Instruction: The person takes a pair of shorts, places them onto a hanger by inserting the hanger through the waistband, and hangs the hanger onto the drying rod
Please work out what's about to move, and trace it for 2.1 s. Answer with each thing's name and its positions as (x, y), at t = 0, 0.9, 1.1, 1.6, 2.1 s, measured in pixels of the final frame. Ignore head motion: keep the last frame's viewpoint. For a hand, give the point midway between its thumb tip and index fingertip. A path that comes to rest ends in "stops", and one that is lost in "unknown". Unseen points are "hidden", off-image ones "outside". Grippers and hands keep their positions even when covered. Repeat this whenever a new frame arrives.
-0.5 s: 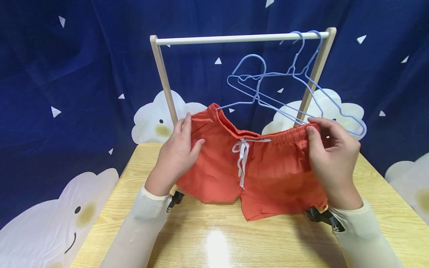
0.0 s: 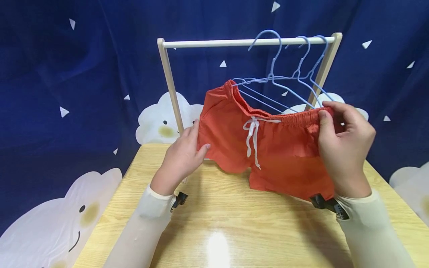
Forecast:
red-orange drawstring shorts: (265, 145) (243, 140) (242, 144) (246, 128) (239, 127)
blue wire hanger: (271, 77) (246, 83) (245, 89) (253, 66) (243, 66)
right hand: (325, 105) (288, 109) (287, 113) (298, 94) (283, 92)

